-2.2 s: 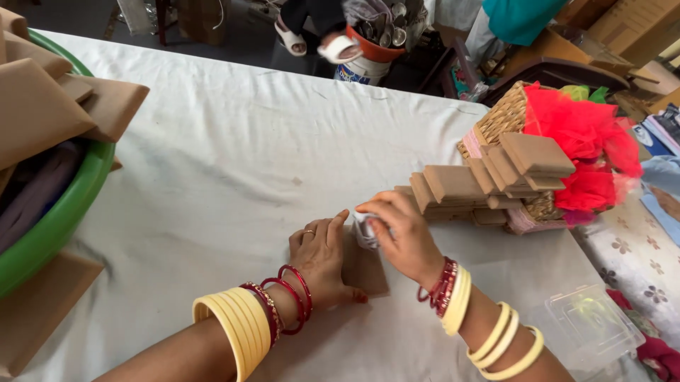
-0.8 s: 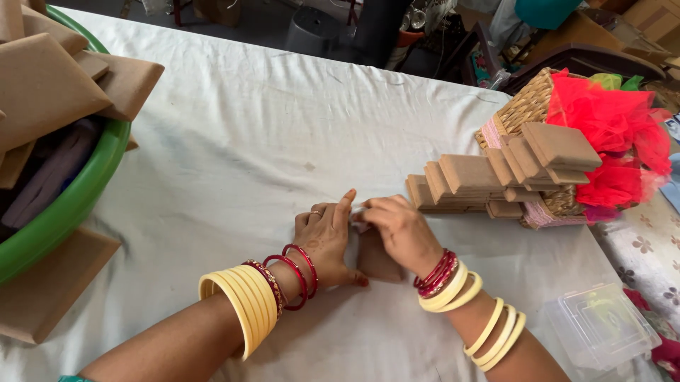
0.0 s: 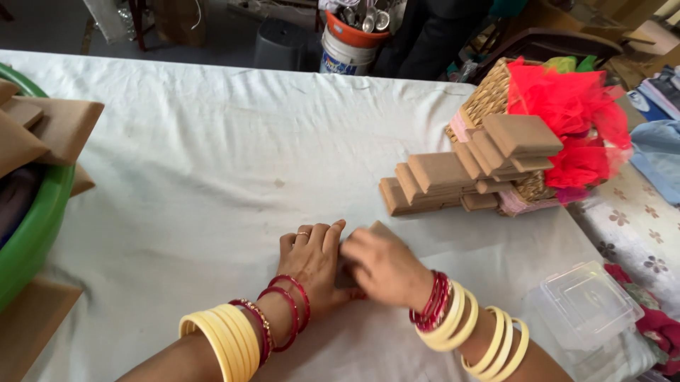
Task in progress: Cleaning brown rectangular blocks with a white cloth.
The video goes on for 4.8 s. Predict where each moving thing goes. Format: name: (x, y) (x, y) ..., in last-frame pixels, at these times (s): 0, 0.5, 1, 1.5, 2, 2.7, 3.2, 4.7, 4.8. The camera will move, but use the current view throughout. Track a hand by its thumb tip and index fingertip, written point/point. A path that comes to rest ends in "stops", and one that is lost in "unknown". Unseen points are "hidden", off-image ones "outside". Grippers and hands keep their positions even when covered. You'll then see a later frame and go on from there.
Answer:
white cloth: (365, 231) (375, 239) (374, 236) (374, 225) (409, 268) (364, 253) (331, 242) (335, 260) (333, 257)
brown rectangular block: (363, 255) (358, 265) (359, 265) (359, 261) (358, 258) (337, 265) (339, 261) (332, 253) (337, 259)
left hand: (363, 297)/(338, 220) (367, 313)/(346, 245) (361, 313)/(341, 244) (348, 300)/(341, 235) (338, 288)/(340, 233) (342, 295)/(333, 195) (341, 297)/(329, 192) (326, 285)/(337, 210) (325, 287)/(335, 209)
right hand: (360, 264)/(349, 250) (377, 245)/(377, 229) (382, 246)/(376, 231) (377, 235)/(372, 225) (409, 270)/(402, 263) (350, 254)/(334, 255) (354, 244)/(334, 244) (355, 257)/(343, 257) (352, 256)/(337, 259)

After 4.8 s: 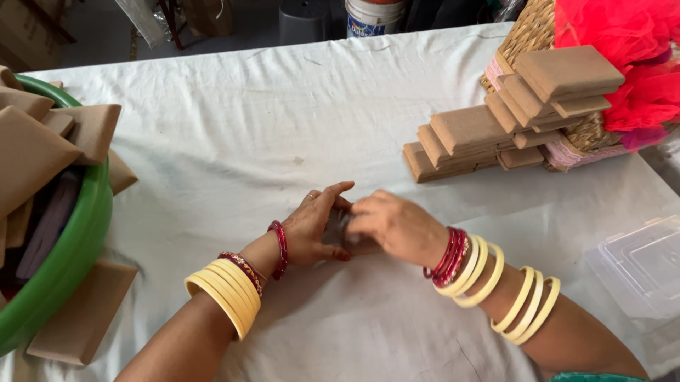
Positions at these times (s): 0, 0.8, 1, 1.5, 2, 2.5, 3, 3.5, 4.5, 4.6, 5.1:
white cloth: (348, 231) (358, 247) (400, 231) (526, 181) (450, 189) (389, 196) (386, 211) (369, 194) (353, 212) (354, 216) (389, 205)
brown rectangular block: (356, 233) (372, 225) (369, 225) (370, 224) (369, 205) (369, 210) stops
left hand: (345, 261)/(351, 183) (348, 263)/(348, 182) (348, 264)/(347, 183) (356, 258)/(354, 200) (350, 213)/(349, 210) (366, 241)/(346, 192) (361, 240)/(344, 195) (353, 249)/(342, 186) (358, 250)/(344, 198) (357, 250)/(344, 197) (356, 249)/(345, 188)
right hand: (367, 229)/(353, 233) (374, 265)/(367, 259) (374, 255)/(363, 251) (501, 206)/(497, 194) outside (392, 204)/(381, 191) (398, 211)/(379, 205) (382, 196)/(364, 184) (367, 223)/(351, 212) (370, 229)/(354, 217) (395, 217)/(384, 209)

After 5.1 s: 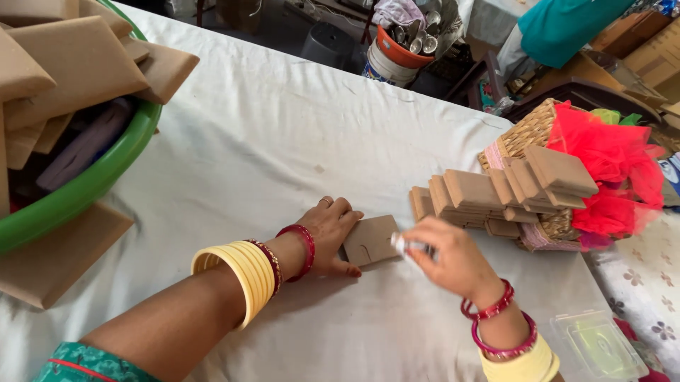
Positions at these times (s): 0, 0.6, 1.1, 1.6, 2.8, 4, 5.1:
white cloth: (401, 243) (399, 260) (394, 225) (367, 252) (401, 255) (419, 233) (366, 254)
left hand: (355, 277)/(356, 215) (358, 274)/(359, 217) (360, 276)/(369, 204) (359, 275)/(370, 207) (361, 275)/(368, 227) (360, 209)/(357, 206) (346, 273)/(355, 222)
right hand: (404, 255)/(395, 245) (407, 268)/(398, 261) (403, 231)/(390, 216) (389, 268)/(368, 254) (404, 264)/(398, 252) (428, 229)/(425, 218) (383, 265)/(361, 255)

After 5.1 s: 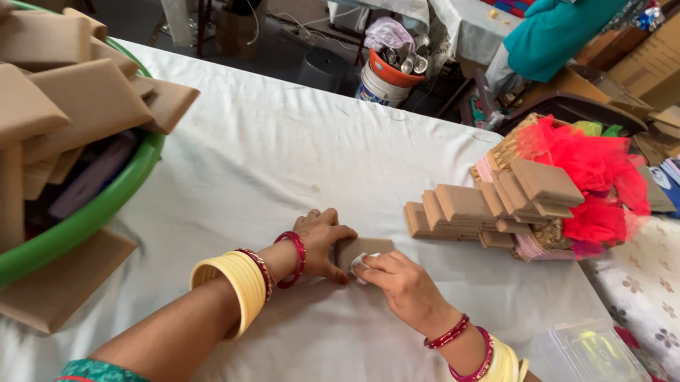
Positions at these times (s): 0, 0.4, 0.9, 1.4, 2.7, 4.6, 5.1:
white cloth: (362, 266) (414, 251) (402, 292) (334, 249) (365, 351) (392, 336) (388, 289)
brown rectangular block: (363, 256) (371, 258) (370, 256) hidden (343, 208) (469, 190) (469, 190)
left hand: (344, 286)/(353, 236) (348, 284)/(356, 238) (349, 280)/(354, 235) (348, 220)/(349, 221) (331, 228)/(313, 195) (353, 153)/(343, 117) unknown
right hand: (379, 277)/(357, 268) (422, 260)/(407, 250) (408, 291)/(399, 278) (345, 259)/(336, 249) (377, 375)/(366, 365) (398, 347)/(383, 332) (384, 297)/(378, 281)

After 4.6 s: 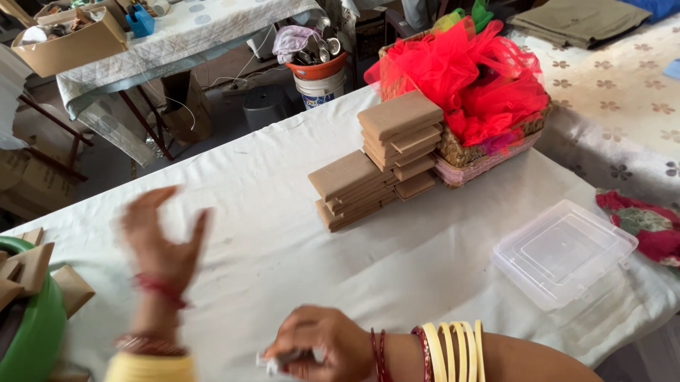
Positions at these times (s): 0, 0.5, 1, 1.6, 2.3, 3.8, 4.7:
white cloth: (280, 362) (283, 314) (295, 313) (330, 257) (269, 267) (303, 266) (301, 299)
brown rectangular block: hidden hidden hidden (297, 280) (296, 281) (294, 283) (278, 290)
right hand: (287, 370)/(271, 363) (282, 324)/(272, 312) (294, 320)/(283, 310) (328, 269)/(330, 240) (285, 272)/(269, 263) (314, 264)/(294, 258) (321, 300)/(298, 308)

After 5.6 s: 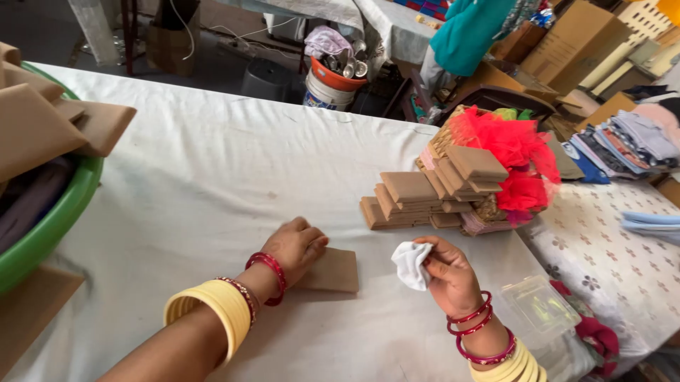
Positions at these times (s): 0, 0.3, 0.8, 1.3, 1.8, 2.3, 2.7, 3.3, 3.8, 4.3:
white cloth: (411, 263) (345, 277) (336, 252) (310, 269) (306, 241) (335, 264) (332, 241) (331, 240) (297, 246) (354, 216)
brown rectangular block: (327, 271) (328, 266) (330, 269) (310, 256) (314, 266) (319, 261) (324, 261) (314, 253) (301, 252) (318, 252)
left hand: (324, 241)/(323, 240) (315, 296)/(322, 244) (314, 297)/(319, 245) (290, 279)/(305, 235) (291, 287)/(308, 203) (296, 283)/(306, 239) (297, 282)/(305, 241) (293, 280)/(305, 227) (293, 284)/(307, 197) (310, 283)/(299, 234)
right hand: (428, 259)/(418, 242) (361, 283)/(342, 276) (343, 245)/(334, 245) (327, 272)/(304, 272) (320, 237)/(306, 235) (340, 266)/(330, 259) (335, 239)/(329, 235) (339, 237)/(327, 233) (305, 240)/(298, 244) (361, 207)/(353, 202)

